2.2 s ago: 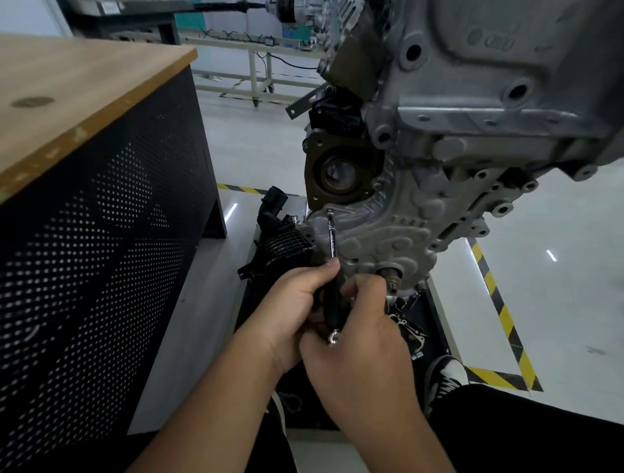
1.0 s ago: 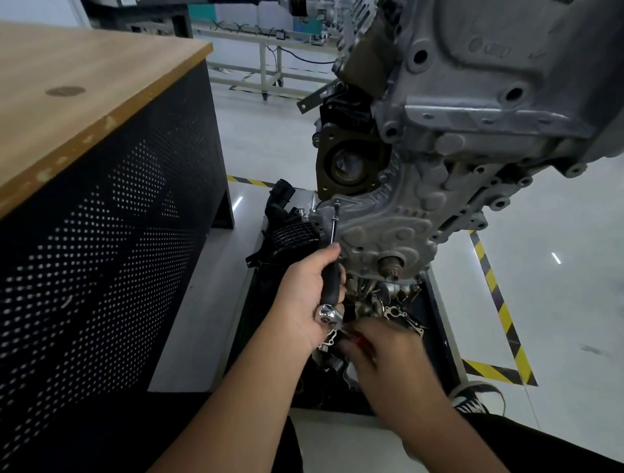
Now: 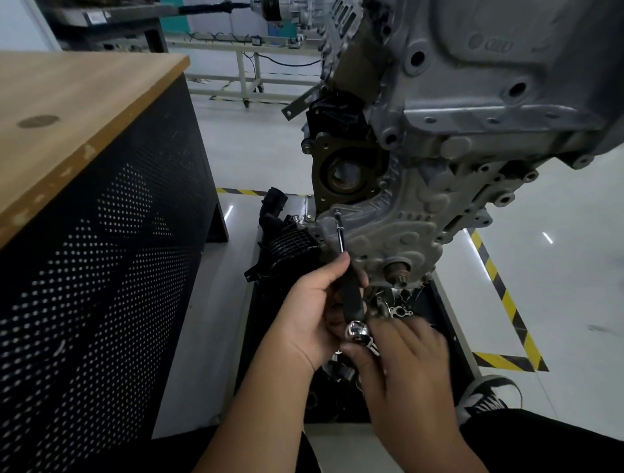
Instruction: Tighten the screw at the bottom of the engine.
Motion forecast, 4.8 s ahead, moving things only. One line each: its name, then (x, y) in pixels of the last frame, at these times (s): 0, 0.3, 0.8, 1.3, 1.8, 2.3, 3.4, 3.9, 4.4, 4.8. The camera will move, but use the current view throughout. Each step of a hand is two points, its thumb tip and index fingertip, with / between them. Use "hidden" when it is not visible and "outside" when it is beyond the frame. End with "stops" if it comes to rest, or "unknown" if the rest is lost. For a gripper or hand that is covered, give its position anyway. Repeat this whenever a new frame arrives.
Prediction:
red-handled ratchet wrench with black extension: (353, 307) (365, 315) (345, 319) (347, 316) (350, 317) (357, 313) (338, 313) (348, 304) (329, 312) (347, 303)
left hand: (357, 256)/(371, 286) (364, 262)/(375, 290) (366, 268)/(362, 292) (365, 262)/(363, 293) (364, 258)/(358, 287) (365, 260)/(361, 292) (360, 261)/(359, 292) (356, 256)/(358, 287) (351, 264)/(343, 297) (353, 257)/(349, 285)
right hand: (350, 336)/(363, 326) (379, 326)/(346, 356) (351, 326)/(340, 328) (340, 334)/(339, 337) (364, 302)/(351, 303) (359, 304)/(351, 303) (354, 307)/(349, 312) (361, 316)/(342, 319) (341, 321)/(316, 323) (361, 305)/(334, 314)

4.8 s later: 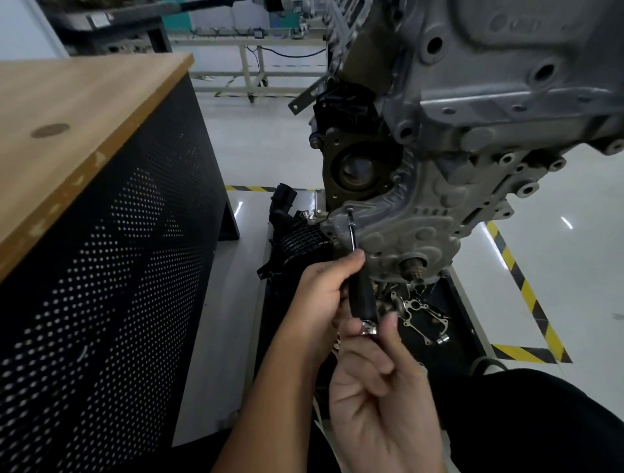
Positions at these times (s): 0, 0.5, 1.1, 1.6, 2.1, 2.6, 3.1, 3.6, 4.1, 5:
red-handled ratchet wrench with black extension: (364, 304) (355, 309) (344, 316) (369, 319) (364, 316) (366, 313) (369, 314) (369, 319) (370, 315) (352, 311)
left hand: (368, 256)/(365, 285) (375, 262)/(372, 294) (372, 268)/(365, 293) (379, 262)/(373, 293) (368, 253)/(366, 289) (380, 261)/(363, 292) (369, 265)/(349, 295) (378, 269)/(364, 303) (366, 264)/(351, 292) (370, 261)/(361, 285)
right hand: (379, 308)/(351, 317) (364, 326)/(344, 318) (332, 329)/(334, 328) (346, 327)/(358, 331) (348, 329)/(362, 339) (353, 319)/(362, 337) (357, 325)/(364, 333) (349, 331)/(364, 339) (361, 324)/(367, 337) (366, 312)/(338, 331)

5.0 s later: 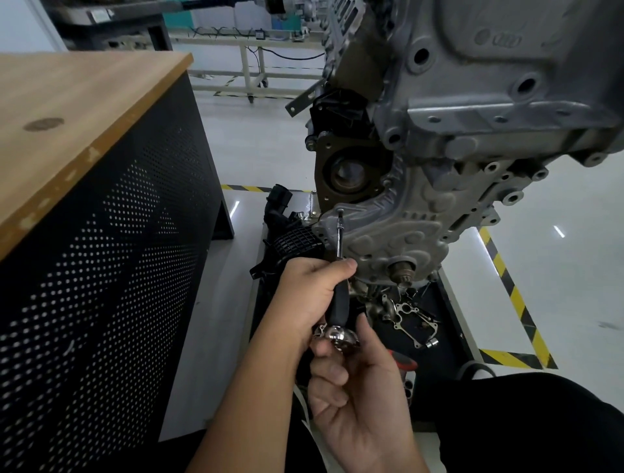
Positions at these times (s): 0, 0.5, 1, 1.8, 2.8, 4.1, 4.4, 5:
red-handled ratchet wrench with black extension: (338, 312) (350, 311) (343, 305) (335, 316) (533, 358) (503, 394) (489, 381) (473, 358)
left hand: (358, 263)/(349, 286) (366, 265)/(339, 288) (364, 263)/(346, 282) (362, 270)/(350, 279) (437, 219)/(444, 222) (455, 277)/(459, 272) (456, 273)/(457, 276) (441, 270)/(443, 268)

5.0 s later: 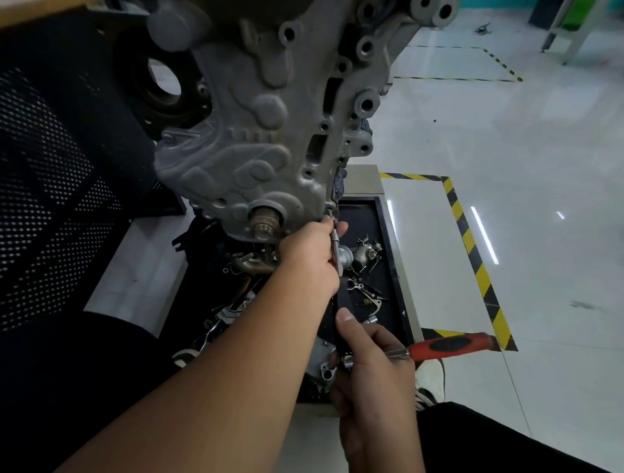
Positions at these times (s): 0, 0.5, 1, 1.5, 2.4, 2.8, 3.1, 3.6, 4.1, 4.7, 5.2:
red-handled ratchet wrench with black extension: (344, 327) (346, 310) (347, 315) (333, 305) (307, 296) (307, 313) (319, 315) (324, 317) (328, 315) (334, 317) (324, 316)
left hand: (332, 223)/(337, 223) (336, 218)/(342, 223) (336, 217)/(341, 223) (335, 221)/(342, 228) (334, 220)/(347, 246) (327, 270)/(329, 295) (343, 275)/(336, 302) (341, 275)/(338, 308) (338, 273)/(341, 299) (349, 272)/(347, 298) (344, 265)/(334, 291)
right hand: (339, 312)/(349, 347) (344, 299)/(353, 337) (346, 291)/(357, 324) (345, 286)/(321, 301) (333, 284)/(299, 290) (328, 285)/(302, 310) (334, 329)/(315, 331) (340, 326)/(324, 332) (334, 330)/(315, 332) (351, 328)/(348, 335) (327, 332)/(326, 334)

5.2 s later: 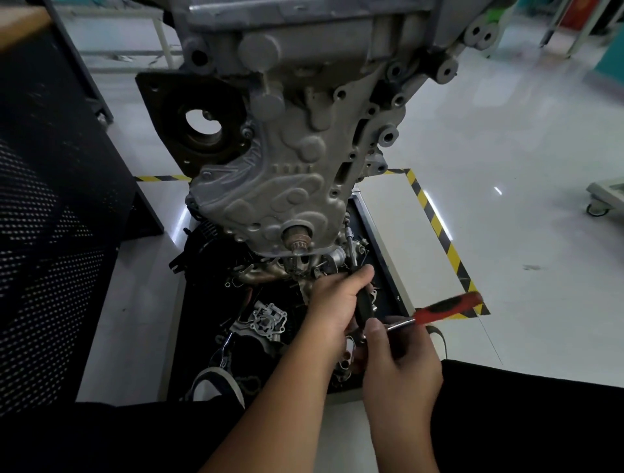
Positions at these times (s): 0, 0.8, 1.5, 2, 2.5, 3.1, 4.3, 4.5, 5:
red-handled ratchet wrench with black extension: (366, 312) (358, 316) (368, 314) (368, 313) (355, 319) (375, 310) (373, 306) (371, 310) (386, 311)
left hand: (373, 267)/(370, 290) (366, 267)/(369, 284) (367, 264)/(362, 287) (369, 264)/(366, 283) (362, 259)/(364, 275) (376, 261)/(374, 281) (381, 260)/(377, 279) (374, 261)/(376, 282) (353, 232)/(350, 242)
right hand: (371, 324)/(371, 326) (354, 225)/(345, 226) (344, 220)/(341, 222) (342, 220)/(340, 231) (408, 345)/(417, 345) (387, 314)/(380, 319) (382, 310)/(372, 319) (372, 320)/(373, 328) (391, 321)/(390, 333)

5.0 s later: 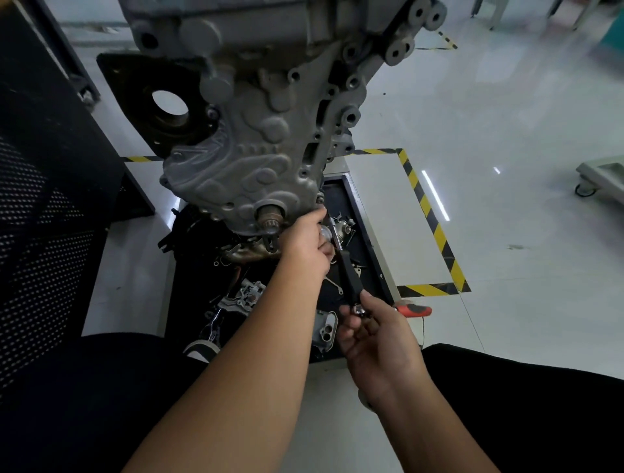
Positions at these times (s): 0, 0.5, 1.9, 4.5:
red-handled ratchet wrench with black extension: (353, 286) (387, 292) (284, 325) (226, 301)
left hand: (327, 211)/(323, 221) (329, 197)/(331, 211) (230, 247)/(238, 241) (193, 195)/(193, 209)
right hand: (354, 294)/(353, 305) (388, 301)/(391, 311) (288, 331)/(296, 338) unknown

